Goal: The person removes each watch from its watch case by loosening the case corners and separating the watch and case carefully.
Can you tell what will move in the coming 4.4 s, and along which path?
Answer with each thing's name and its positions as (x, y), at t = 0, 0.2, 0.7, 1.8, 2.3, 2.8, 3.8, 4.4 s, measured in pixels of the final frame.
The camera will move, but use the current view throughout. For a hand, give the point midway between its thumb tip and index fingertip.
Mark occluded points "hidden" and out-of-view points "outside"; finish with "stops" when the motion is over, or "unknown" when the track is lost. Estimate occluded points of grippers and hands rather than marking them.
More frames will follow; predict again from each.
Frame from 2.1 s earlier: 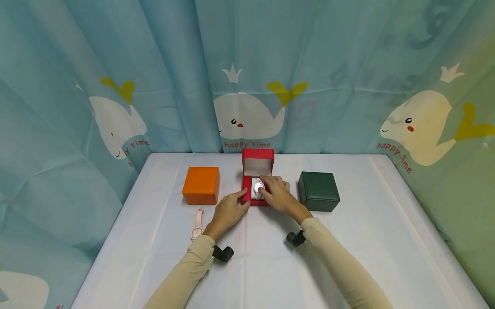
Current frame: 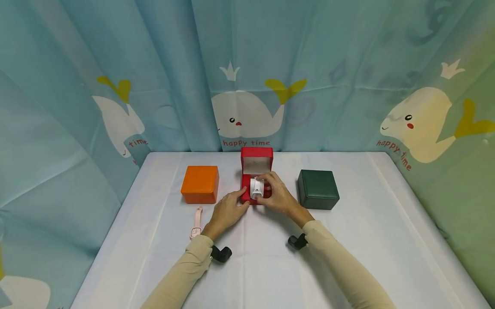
white wristwatch: (257, 191) (256, 192) (257, 191) (256, 192) (255, 192) (252, 186) (255, 194) (254, 203)
white watch cushion: (257, 188) (256, 188) (257, 188) (256, 188) (255, 189) (252, 183) (254, 190) (253, 198)

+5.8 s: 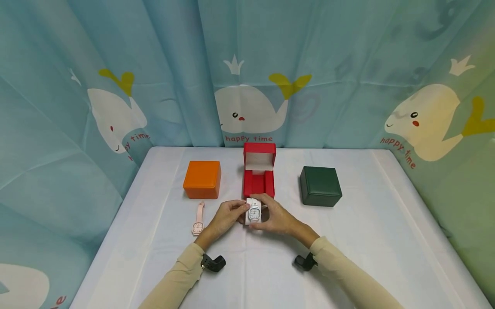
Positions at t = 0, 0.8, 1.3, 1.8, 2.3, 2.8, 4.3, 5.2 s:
right hand: (249, 212) (247, 213) (247, 214) (247, 214) (248, 215) (250, 216) (251, 202) (251, 202)

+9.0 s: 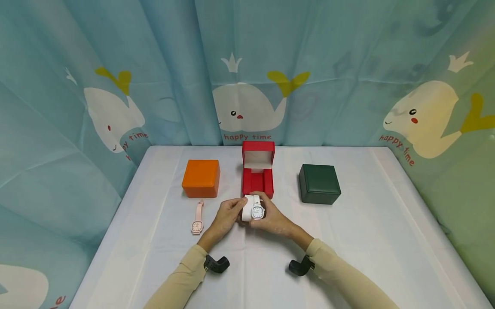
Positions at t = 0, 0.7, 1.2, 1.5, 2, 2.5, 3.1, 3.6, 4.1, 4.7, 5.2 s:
white wristwatch: (258, 211) (251, 213) (251, 210) (252, 211) (252, 212) (250, 214) (250, 212) (253, 212) (253, 216) (252, 229) (257, 228)
white watch cushion: (250, 208) (245, 210) (245, 208) (246, 208) (245, 209) (244, 212) (244, 210) (241, 206) stops
left hand: (248, 202) (244, 204) (243, 201) (244, 202) (244, 203) (244, 205) (243, 204) (239, 201) stops

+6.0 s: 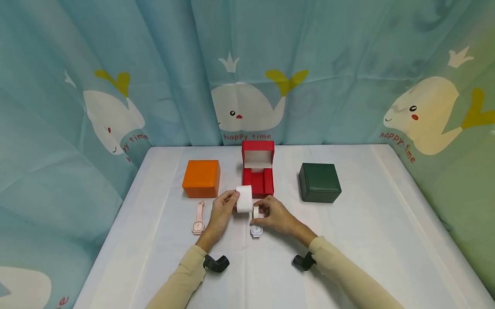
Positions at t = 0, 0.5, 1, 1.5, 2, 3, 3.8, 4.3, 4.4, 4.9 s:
white watch cushion: (244, 199) (246, 198) (248, 199) (246, 195) (248, 191) (252, 181) (256, 180) stops
left hand: (239, 193) (240, 192) (243, 194) (241, 190) (242, 187) (245, 177) (249, 176) (252, 176) stops
right hand: (252, 216) (253, 212) (263, 190) (263, 184) stops

